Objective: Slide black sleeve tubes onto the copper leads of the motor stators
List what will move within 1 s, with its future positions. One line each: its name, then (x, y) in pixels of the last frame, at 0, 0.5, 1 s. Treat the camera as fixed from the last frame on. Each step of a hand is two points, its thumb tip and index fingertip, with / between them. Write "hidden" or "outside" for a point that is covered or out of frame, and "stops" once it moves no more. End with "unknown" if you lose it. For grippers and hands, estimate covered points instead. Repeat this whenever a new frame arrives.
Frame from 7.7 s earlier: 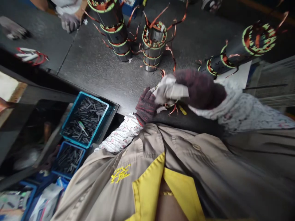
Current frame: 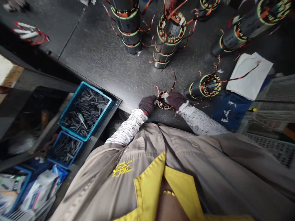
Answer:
left hand: (156, 102)/(156, 100) (156, 98)/(155, 95) (159, 96)/(157, 96)

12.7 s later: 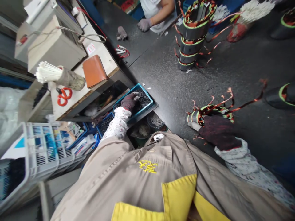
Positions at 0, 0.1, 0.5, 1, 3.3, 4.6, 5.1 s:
black sleeve tube: hidden hidden (183, 108) (192, 109) (193, 110) hidden hidden
left hand: (139, 98)/(140, 95) (147, 97)/(146, 95) (187, 111)/(184, 108) (184, 110)/(189, 109) (191, 116)/(196, 109) (187, 115)/(186, 113) (186, 113)/(189, 110)

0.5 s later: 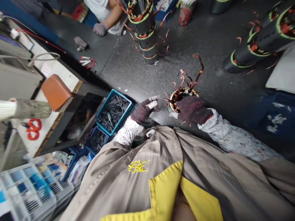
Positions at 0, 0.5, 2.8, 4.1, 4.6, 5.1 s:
motor stator with copper leads: (183, 100) (183, 100) (182, 99) (187, 99) (188, 99) (189, 98)
black sleeve tube: (158, 99) (166, 97) (167, 98) hidden hidden hidden
left hand: (160, 102)/(160, 99) (159, 101)/(164, 98) (166, 104)/(170, 96) (161, 105)/(162, 103) (165, 103)/(166, 99) (171, 98)/(169, 100)

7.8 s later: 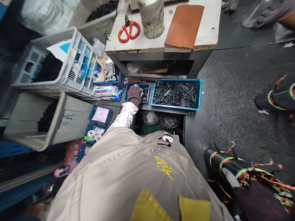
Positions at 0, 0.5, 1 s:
left hand: (144, 94)/(143, 94) (146, 93)/(145, 90) (233, 148)/(223, 144)

